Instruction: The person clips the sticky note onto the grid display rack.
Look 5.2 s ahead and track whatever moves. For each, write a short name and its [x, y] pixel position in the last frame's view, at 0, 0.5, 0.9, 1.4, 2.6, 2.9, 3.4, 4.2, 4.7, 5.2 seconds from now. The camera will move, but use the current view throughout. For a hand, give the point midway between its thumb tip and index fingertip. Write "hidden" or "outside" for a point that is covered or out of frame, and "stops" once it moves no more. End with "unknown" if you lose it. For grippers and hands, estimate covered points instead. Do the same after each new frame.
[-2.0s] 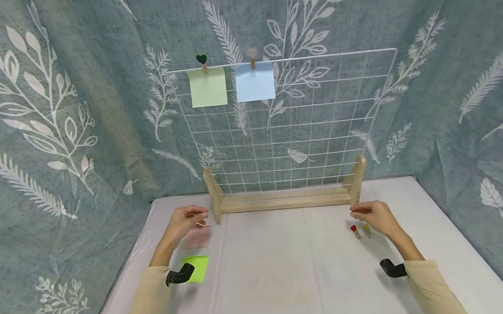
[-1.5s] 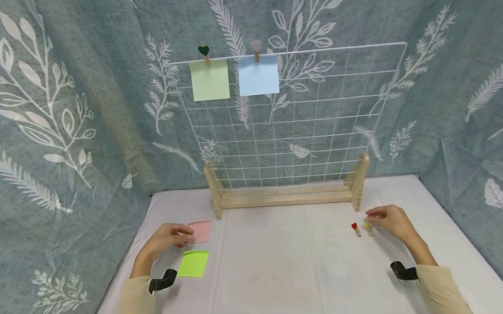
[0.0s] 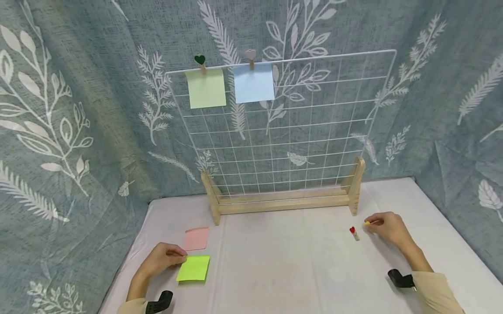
neon green sticky note: [193, 269] [201, 255] [211, 248] [223, 235] [239, 214] [241, 208] [255, 195] [275, 171] [277, 167] [294, 154]
yellow heart clothespin: [367, 225] [366, 210] [363, 204] [356, 196] [343, 171] [343, 165] [338, 149] [338, 126] [326, 121] [328, 104]
left hand: [180, 254] [187, 242] [194, 233] [205, 220] [217, 201] [219, 195] [232, 182] [248, 160] [253, 153] [267, 143]
right hand: [353, 222] [350, 205] [347, 200] [340, 192] [327, 167] [327, 161] [322, 145] [321, 123] [310, 119] [311, 103]

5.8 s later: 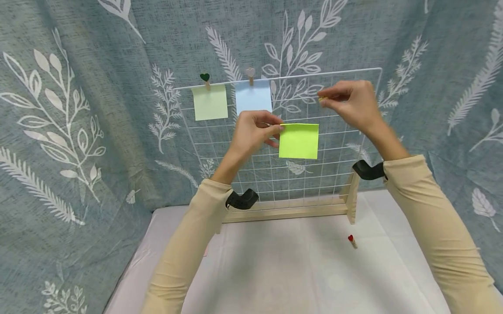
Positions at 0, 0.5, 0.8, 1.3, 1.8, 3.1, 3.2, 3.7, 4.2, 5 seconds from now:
neon green sticky note: [299, 140] [298, 121] [296, 115] [299, 104] [297, 97] [303, 88] [302, 93] stops
yellow heart clothespin: [321, 101] [321, 84] [322, 79] [322, 67] [305, 67] [297, 71] stops
left hand: [273, 129] [272, 110] [271, 102] [273, 93] [271, 88] [273, 84] [274, 83] [275, 82] [275, 85] [278, 106]
right hand: [307, 101] [307, 83] [309, 78] [308, 66] [291, 63] [284, 68] [284, 68] [284, 68] [286, 69] [297, 95]

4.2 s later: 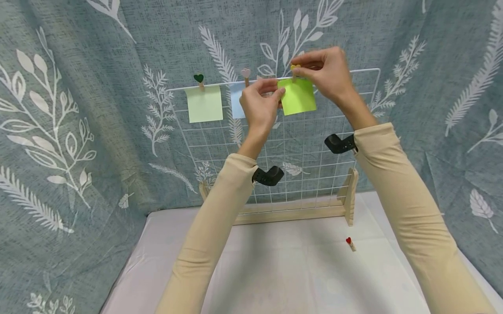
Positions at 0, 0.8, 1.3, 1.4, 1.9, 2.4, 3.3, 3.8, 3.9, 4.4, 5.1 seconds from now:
left hand: [271, 86] [274, 107] [271, 120] [269, 123] [260, 136] [241, 155] [214, 191] [200, 212] [199, 214] [184, 226] [174, 242]
right hand: [282, 69] [293, 96] [297, 116] [296, 119] [296, 135] [307, 159] [335, 227] [335, 239] stops

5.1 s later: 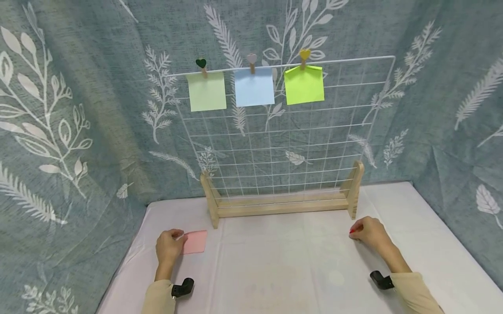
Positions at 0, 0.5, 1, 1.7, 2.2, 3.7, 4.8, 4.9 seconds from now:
pink sticky note: [194, 242] [196, 242] [202, 235] [212, 232] [231, 225] [275, 194] [314, 164] [319, 159]
red heart clothespin: [353, 233] [350, 231] [355, 224] [365, 209] [372, 192] [381, 162] [385, 121] [387, 115]
left hand: [175, 232] [177, 234] [181, 230] [191, 221] [208, 213] [248, 182] [283, 149] [288, 145]
right hand: [337, 232] [334, 229] [338, 220] [347, 204] [353, 188] [359, 157] [360, 119] [362, 112]

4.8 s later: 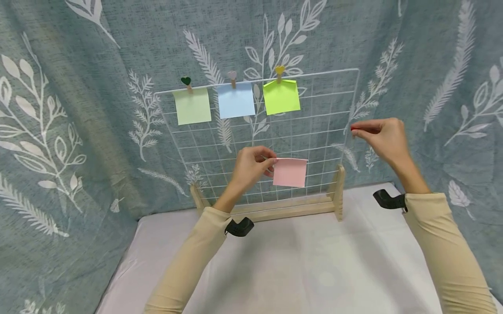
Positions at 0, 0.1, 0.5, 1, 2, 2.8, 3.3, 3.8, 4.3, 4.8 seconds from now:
pink sticky note: [290, 173] [294, 169] [310, 146] [325, 125] [327, 98] [329, 95] stops
red heart clothespin: [354, 132] [354, 126] [357, 104] [353, 86] [330, 64] [329, 68] stops
left hand: [266, 159] [271, 155] [286, 133] [299, 110] [296, 88] [298, 83] [299, 84] [302, 81] [302, 86] [303, 101]
right hand: [338, 129] [339, 122] [343, 100] [338, 80] [318, 58] [316, 62] [316, 62] [315, 66] [316, 66] [325, 80]

